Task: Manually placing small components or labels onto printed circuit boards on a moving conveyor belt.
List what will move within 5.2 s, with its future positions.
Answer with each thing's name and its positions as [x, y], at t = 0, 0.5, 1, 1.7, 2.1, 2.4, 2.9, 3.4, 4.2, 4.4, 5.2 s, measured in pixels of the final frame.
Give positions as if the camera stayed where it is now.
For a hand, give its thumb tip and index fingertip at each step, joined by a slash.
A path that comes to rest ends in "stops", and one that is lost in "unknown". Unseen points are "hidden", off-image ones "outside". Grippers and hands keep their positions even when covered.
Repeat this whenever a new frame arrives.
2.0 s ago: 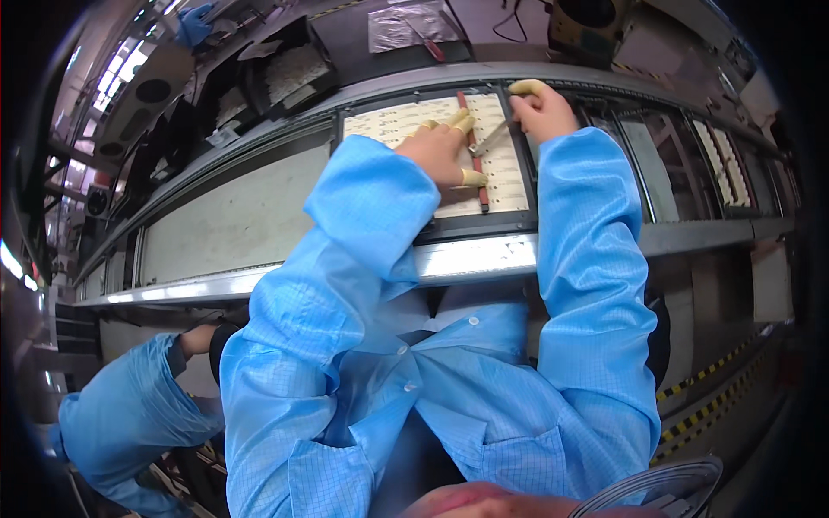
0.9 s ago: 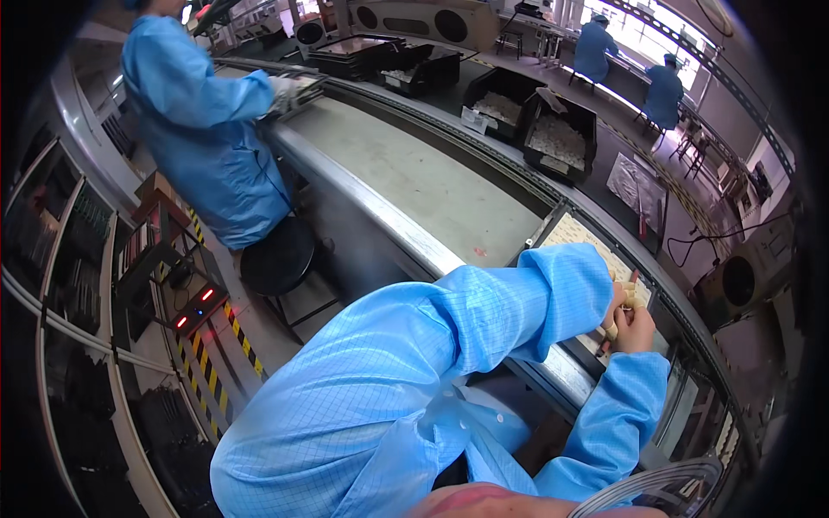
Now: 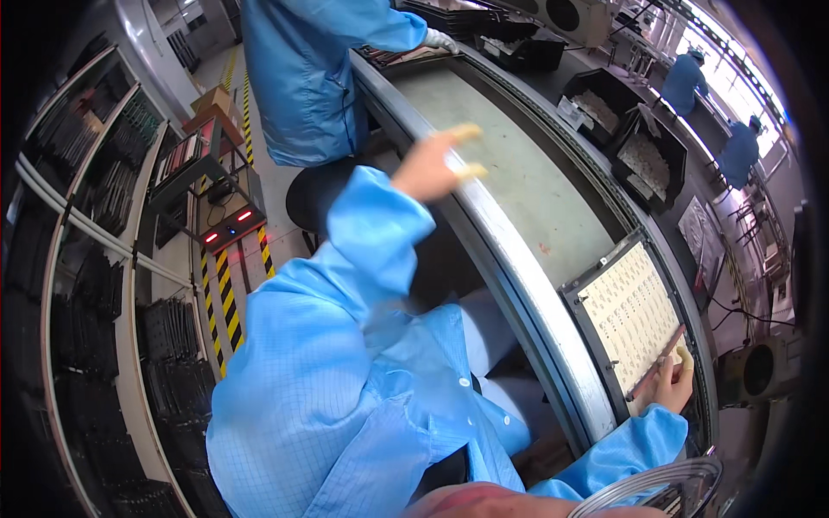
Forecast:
black carrier tray with white circuit board: [395, 52] [395, 52] [420, 46] [434, 42] [450, 50] [476, 58] [524, 118] [525, 131] stops
bunch of red and black bars: hidden hidden [399, 57] [404, 47] [420, 53] [436, 63] [492, 120] [485, 113] [487, 106] [493, 105] [493, 110]
left hand: [479, 175]/[474, 136] [415, 100]/[380, 72] [402, 80]/[385, 69] [409, 77]/[395, 59] [418, 84]/[405, 60] [443, 107]/[436, 77] [501, 119]/[481, 76] [491, 123]/[482, 86] [489, 124]/[474, 94] [497, 121]/[482, 94] [495, 118]/[486, 102]
right hand: [667, 360]/[675, 348] [681, 374]/[689, 365] [684, 389]/[691, 380] [695, 410]/[702, 404] [695, 405]/[702, 399] [695, 398]/[701, 391] [687, 388]/[693, 381] [685, 383]/[690, 377] stops

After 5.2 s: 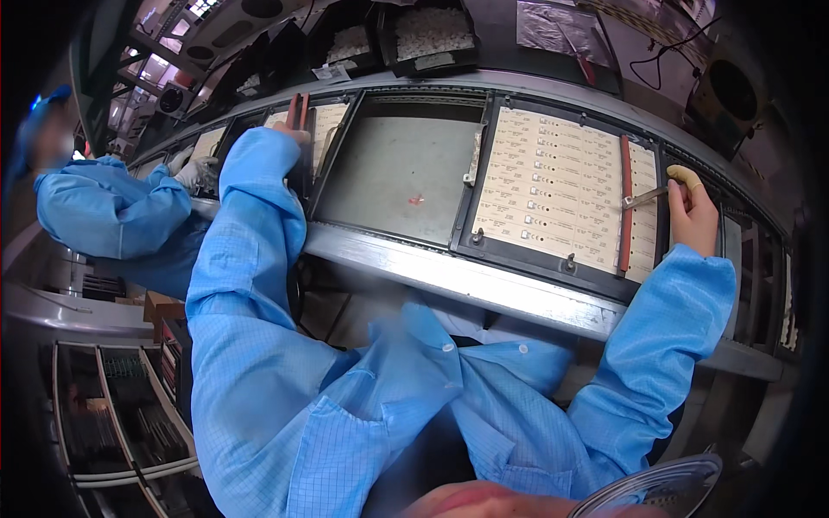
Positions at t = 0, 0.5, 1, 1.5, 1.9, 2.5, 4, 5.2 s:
bunch of red and black bars: [297, 133] [302, 131] [261, 110] [491, 16] [501, 34] [529, 31] [504, 42] [504, 42]
metal clamp arm: [473, 157] [473, 157] [473, 157] [473, 157] hidden hidden [494, 161] [529, 139]
left hand: [302, 138]/[287, 132] [310, 138]/[295, 136] [273, 93]/[268, 111] [512, 6]/[495, 14] [523, 9]/outside [535, 46]/[517, 34] [491, 194]/[487, 179] [452, 177]/[449, 156]
right hand: [674, 185]/[674, 173] [673, 183]/[673, 170] [671, 180]/[670, 167] [665, 185]/[665, 170] [654, 186]/[655, 171] [651, 189]/[652, 177] [556, 197]/[569, 165] [514, 199]/[553, 170]

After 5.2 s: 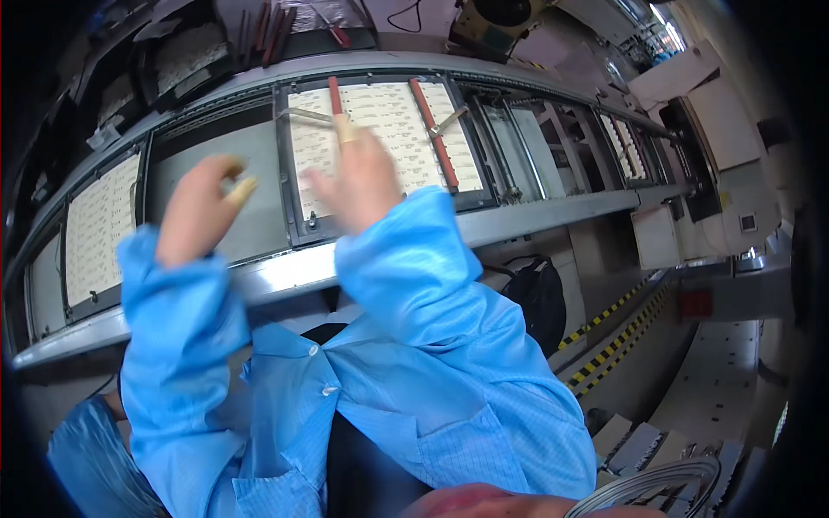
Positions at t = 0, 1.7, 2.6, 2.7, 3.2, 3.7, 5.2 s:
black carrier tray with white circuit board: [378, 149] [333, 141] [214, 165] stops
red hold-down bar: [339, 129] [358, 121] hidden hidden hidden hidden hidden
handful of small white connectors: hidden hidden hidden hidden hidden [65, 153] [84, 243]
left hand: [246, 184]/[235, 168] [68, 288]/[70, 291] [62, 240]/[64, 239] [62, 238]/[64, 237] [63, 242]/[64, 239] [63, 243]/[64, 240] [63, 283]/[66, 285]
right hand: [310, 176]/[336, 133] [349, 185]/[377, 173] [63, 158]/[59, 140] [79, 143]/[78, 115] [87, 134]/[87, 114] [63, 161]/[68, 146] [78, 190]/[75, 183]

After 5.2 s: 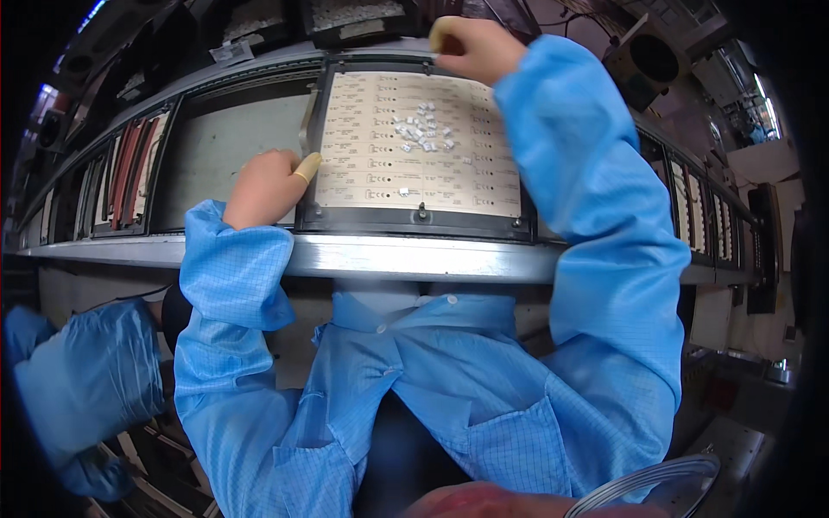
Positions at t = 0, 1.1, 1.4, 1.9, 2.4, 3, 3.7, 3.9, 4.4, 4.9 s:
small white connector: hidden [470, 87] [464, 85] [495, 103] [499, 101] [499, 101] [515, 105] [512, 101] [519, 106] [506, 114]
small white connector: hidden [396, 166] [344, 104] [362, 76] [369, 71] [377, 78] hidden hidden hidden hidden
left hand: [306, 161]/[295, 168] [385, 181]/[393, 168] [341, 110]/[344, 102] [358, 75]/[362, 69] [368, 70]/[368, 68] [374, 79]/[375, 72] [345, 77]/[347, 63] [172, 131]/[157, 123] [133, 188]/[105, 177] [137, 191]/[113, 165]
right hand: [435, 59]/[433, 47] [473, 89]/[471, 85] [471, 90]/[466, 85] [501, 107]/[498, 95] [503, 104]/[500, 96] [507, 104]/[503, 96] [519, 105]/[516, 97] [518, 104]/[515, 97] [524, 108]/[521, 101] [513, 114]/[510, 107]

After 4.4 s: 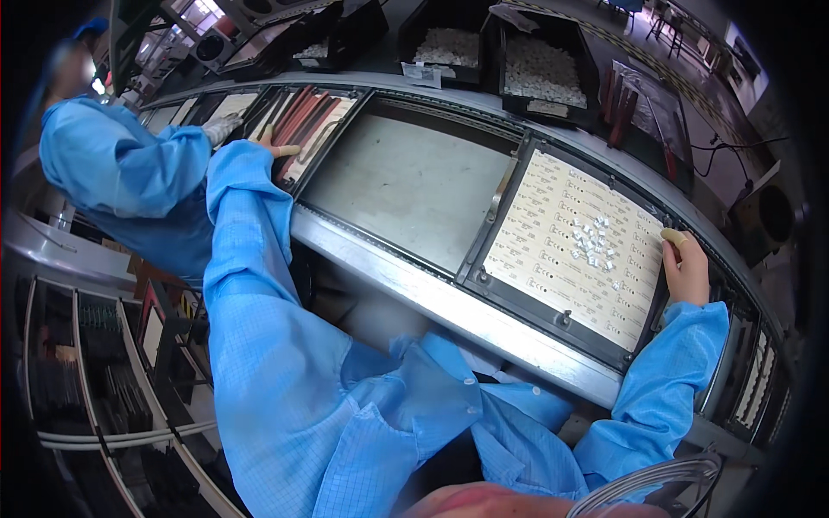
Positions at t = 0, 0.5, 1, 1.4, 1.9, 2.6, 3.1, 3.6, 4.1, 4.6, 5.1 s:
bunch of red and black bars: [295, 126] [301, 124] [308, 118] [308, 117] [305, 113] [353, 14] [613, 84] [608, 87] [602, 90] stops
black hold-down bar: hidden hidden hidden hidden hidden hidden hidden [277, 131] [274, 118] [263, 101] [622, 82]
small white connector: [665, 240] [652, 242] [651, 238] [648, 238] [648, 235] [650, 225] hidden hidden hidden hidden [659, 227]
left hand: [296, 146]/[269, 120] [299, 151]/[282, 115] [298, 147]/[281, 122] [301, 149]/[283, 134] [303, 144]/[284, 121] [362, 32]/[355, 21] [613, 99]/[598, 92] [570, 95]/[562, 59] [267, 143]/[250, 131] [267, 98]/[274, 100] [599, 89]/[583, 70]
right hand: [668, 243]/[667, 235] [658, 245]/[657, 236] [655, 243]/[657, 236] [653, 241]/[655, 236] [652, 239]/[653, 232] [653, 231]/[651, 222] [646, 227]/[645, 224] [655, 239]/[653, 232] [667, 239]/[667, 234] [669, 235]/[668, 229] [662, 231]/[661, 224]

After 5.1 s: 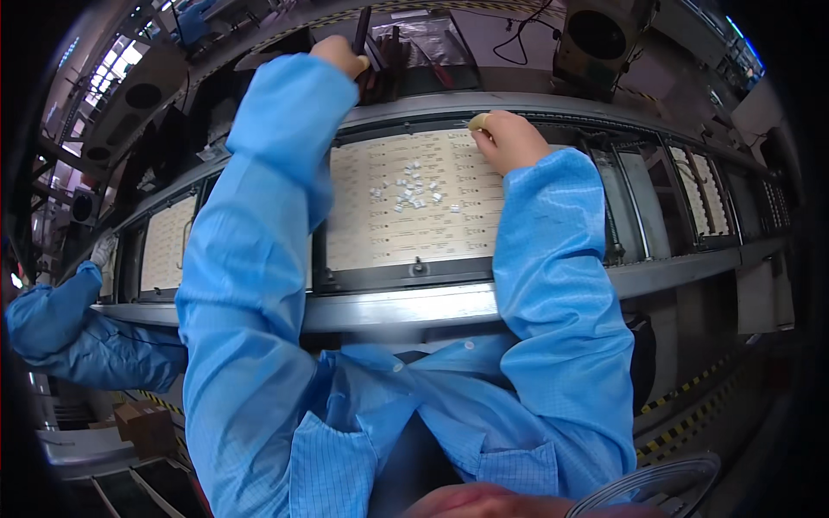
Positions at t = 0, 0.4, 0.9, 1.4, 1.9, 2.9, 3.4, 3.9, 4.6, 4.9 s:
black hold-down bar: [360, 41] [375, 56] [347, 68] [347, 68] hidden hidden hidden hidden hidden hidden
small white connector: [473, 131] [439, 151] [440, 144] [463, 141] [465, 143] [447, 152] [476, 152] [475, 145] [464, 153] [459, 154]
small white connector: hidden hidden [376, 189] [365, 129] [370, 141] [373, 151] [378, 154] [378, 153] hidden hidden
left hand: [355, 61]/[337, 55] [371, 65]/[368, 53] [367, 195]/[376, 176] [361, 137]/[364, 128] [365, 143]/[370, 136] [369, 156]/[372, 146] [372, 155]/[376, 148] [372, 155]/[375, 148] [377, 165]/[379, 154] [391, 179]/[393, 169]
right hand: [476, 133]/[474, 127] [443, 154]/[436, 143] [441, 145]/[438, 138] [465, 144]/[464, 137] [469, 144]/[469, 139] [450, 157]/[445, 147] [480, 154]/[473, 147] [481, 145]/[476, 135] [464, 154]/[464, 145] [458, 155]/[458, 146]

